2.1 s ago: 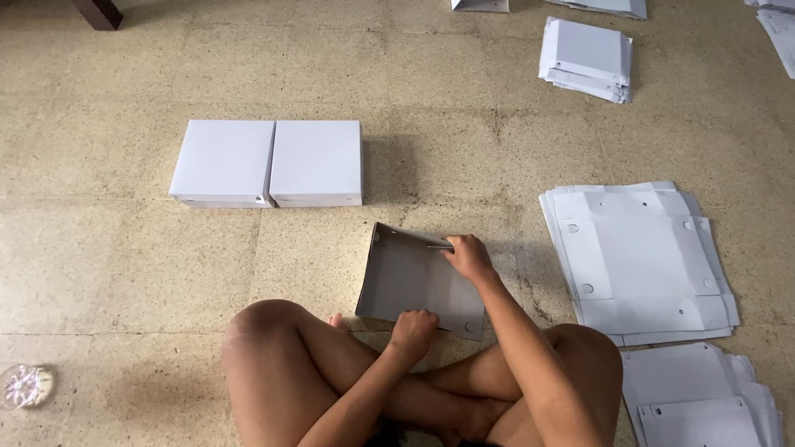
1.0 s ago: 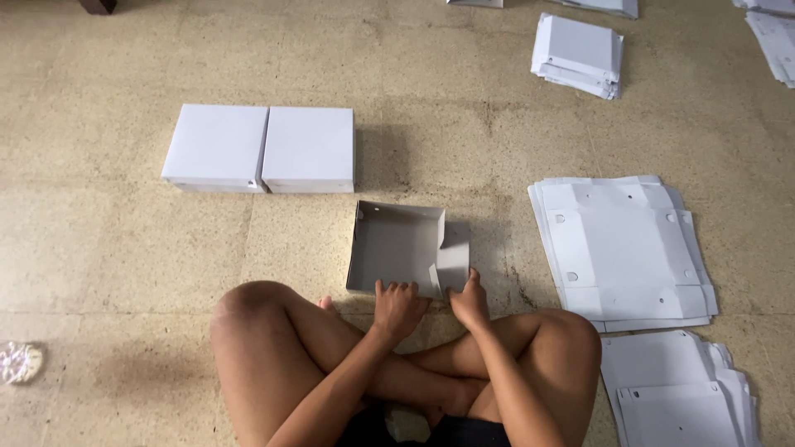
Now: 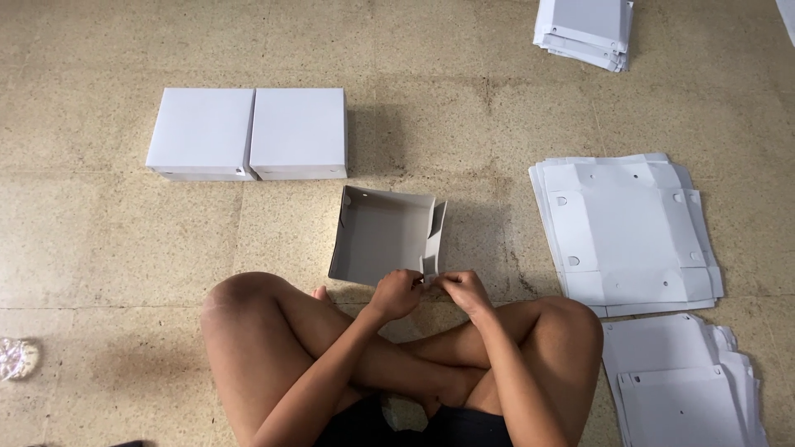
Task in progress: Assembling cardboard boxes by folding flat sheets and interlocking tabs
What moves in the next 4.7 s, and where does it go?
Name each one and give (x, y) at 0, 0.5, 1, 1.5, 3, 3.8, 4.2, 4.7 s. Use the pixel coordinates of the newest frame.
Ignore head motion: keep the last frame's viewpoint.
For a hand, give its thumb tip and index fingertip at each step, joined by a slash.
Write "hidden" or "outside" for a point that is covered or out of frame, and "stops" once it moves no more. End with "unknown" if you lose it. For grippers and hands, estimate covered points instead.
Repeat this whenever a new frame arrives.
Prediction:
open cardboard box with gray interior: (385, 238) (381, 246) (380, 246) (381, 246) (375, 248) (381, 247) (390, 257) (391, 258)
left hand: (422, 286)/(420, 282) (426, 281)/(423, 278) (419, 280)/(419, 278) (422, 280)/(421, 278) (415, 280)/(419, 278) (420, 290)/(415, 291) (434, 306)/(425, 304) (441, 300)/(427, 304)
right hand: (436, 276)/(434, 283) (438, 279)/(435, 282) (432, 282)/(435, 285) (431, 282)/(432, 284) (424, 286)/(425, 283) (437, 270)/(440, 263) (434, 262)/(443, 263) (429, 269)/(437, 256)

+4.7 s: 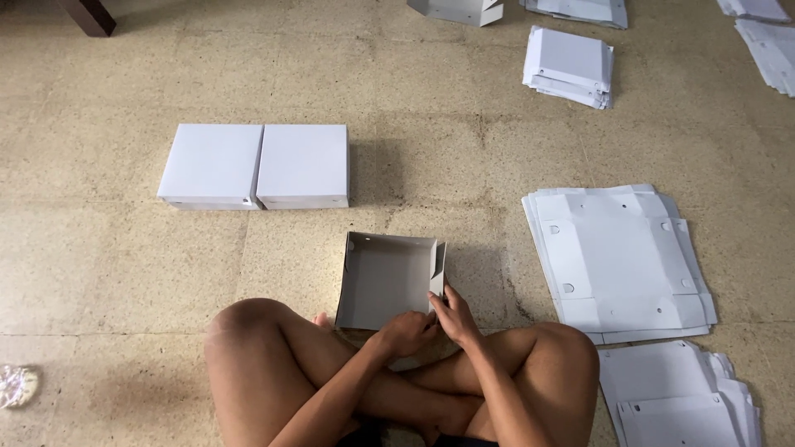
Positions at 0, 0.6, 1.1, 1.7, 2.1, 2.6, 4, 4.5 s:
left hand: (440, 325)/(426, 329) (441, 331)/(427, 328) (436, 325)/(426, 318) (435, 330)/(429, 315) (436, 331)/(429, 310) (428, 260)/(414, 256) (435, 254)/(437, 249) (430, 251)/(434, 250)
right hand: (426, 293)/(435, 280) (423, 295)/(439, 274) (429, 285)/(440, 273) (440, 270)/(436, 271) (440, 261)/(441, 258) (443, 254)/(442, 259) (440, 257)/(439, 262) (435, 260)/(439, 259)

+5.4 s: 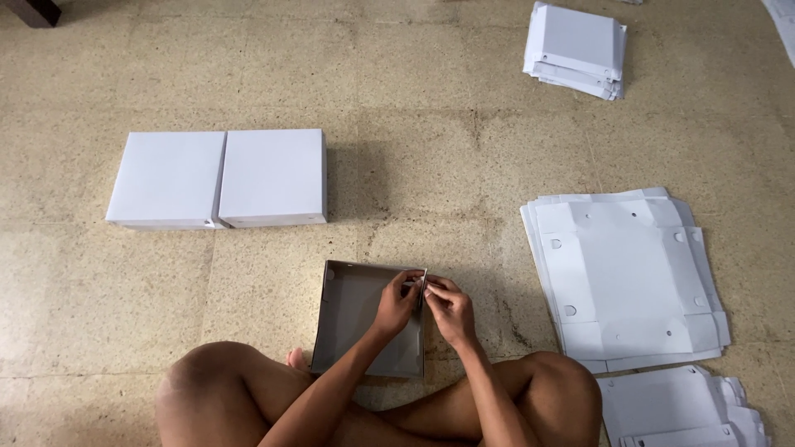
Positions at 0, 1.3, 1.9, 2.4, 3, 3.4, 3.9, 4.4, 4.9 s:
open cardboard box with gray interior: (370, 319) (395, 282) (393, 282) (398, 280) (394, 274) (395, 279) (369, 270) (390, 280) (392, 275)
left hand: (418, 284)/(425, 276) (353, 333)/(359, 330) (358, 335)/(368, 296) (363, 336)/(349, 284) (362, 324)/(349, 290) (355, 313)/(357, 299) (345, 295)/(332, 281) (361, 329)/(348, 289) (363, 310)/(355, 285)
right hand: (427, 291)/(425, 284) (432, 332)/(432, 328) (427, 337)/(428, 328) (417, 334)/(437, 301) (414, 324)/(432, 299) (417, 328)/(427, 308) (427, 360)/(408, 353) (422, 318)/(432, 316) (421, 318)/(431, 300)

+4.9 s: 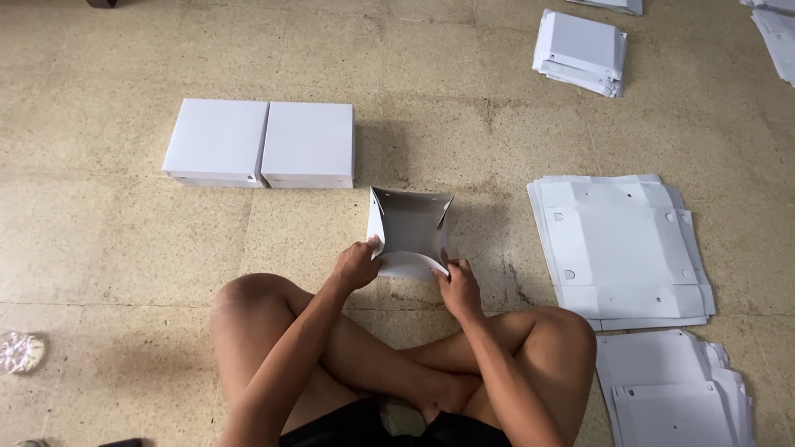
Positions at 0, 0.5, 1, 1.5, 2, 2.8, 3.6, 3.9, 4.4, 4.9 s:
open cardboard box with gray interior: (410, 232) (389, 223) (417, 231) (413, 234) (400, 225) (409, 238) (408, 228) (366, 235) (317, 224) (317, 224)
left hand: (384, 262)/(376, 242) (359, 257)/(347, 234) (385, 271)/(375, 245) (387, 265)/(375, 250) (385, 240)/(340, 234) (389, 274)/(370, 252) (398, 272)/(382, 238) (406, 287)/(393, 248) (405, 293)/(404, 261) (421, 302)/(422, 279)
right hand: (436, 269)/(444, 256) (449, 271)/(460, 251) (438, 273)/(455, 258) (440, 271)/(448, 266) (456, 279)/(444, 283) (431, 272)/(445, 262) (419, 282)/(411, 272) (356, 277)/(348, 269) (313, 303)/(317, 260) (579, 371)/(577, 350)

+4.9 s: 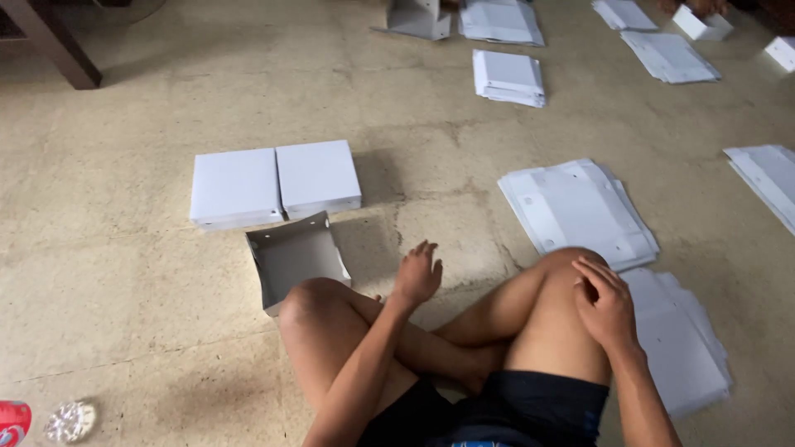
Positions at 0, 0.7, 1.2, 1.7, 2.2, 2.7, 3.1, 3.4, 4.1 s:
white and gray cardboard lid sheet: (671, 360) (671, 360) (671, 360) (671, 360) (634, 272) (643, 271) (642, 278) (638, 281) (650, 274)
left hand: (440, 264)/(436, 247) (526, 246)/(524, 227) (558, 239)/(570, 230) (605, 247)/(619, 239) (588, 262)/(604, 252) (590, 254)/(602, 240) (596, 264)/(607, 254) (590, 267)/(597, 264) (617, 243)/(611, 231)
right hand: (578, 282)/(573, 265) (732, 274)/(707, 263) (638, 294)/(691, 283) (611, 265)/(640, 254) (610, 281)/(628, 265) (619, 274)/(634, 265) (610, 274)/(628, 263) (603, 277)/(631, 262) (615, 284)/(635, 261)

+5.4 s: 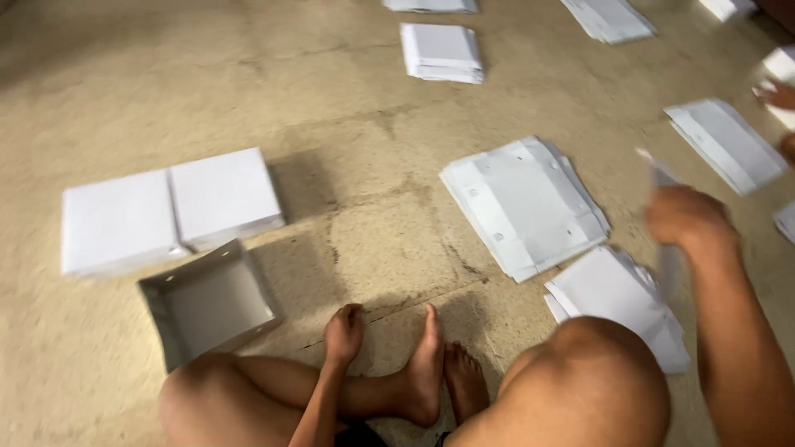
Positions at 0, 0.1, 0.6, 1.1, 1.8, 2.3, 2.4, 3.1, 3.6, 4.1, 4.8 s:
white and gray cardboard lid sheet: (665, 230) (575, 190) (411, 296) (396, 288) (385, 259) (392, 260) (391, 261) (394, 258) (399, 253) (394, 250) (397, 260)
left hand: (359, 317)/(360, 309) (359, 317)/(359, 307) (357, 318)/(359, 297) (332, 282)/(341, 278) (338, 299)/(332, 285) (344, 297)/(342, 285) (344, 298)/(342, 286) (351, 302)/(347, 285) (359, 301)/(359, 297) (351, 292)/(353, 288) (355, 292)/(345, 273)
right hand: (657, 216)/(664, 222) (581, 195)/(594, 216) (441, 270)/(451, 281) (434, 290)/(435, 289) (431, 296)/(427, 285) (446, 280)/(454, 263) (445, 282)/(449, 264) (445, 289)/(448, 270) (448, 287)/(451, 276) (440, 290)/(443, 271) (432, 289)/(441, 266)

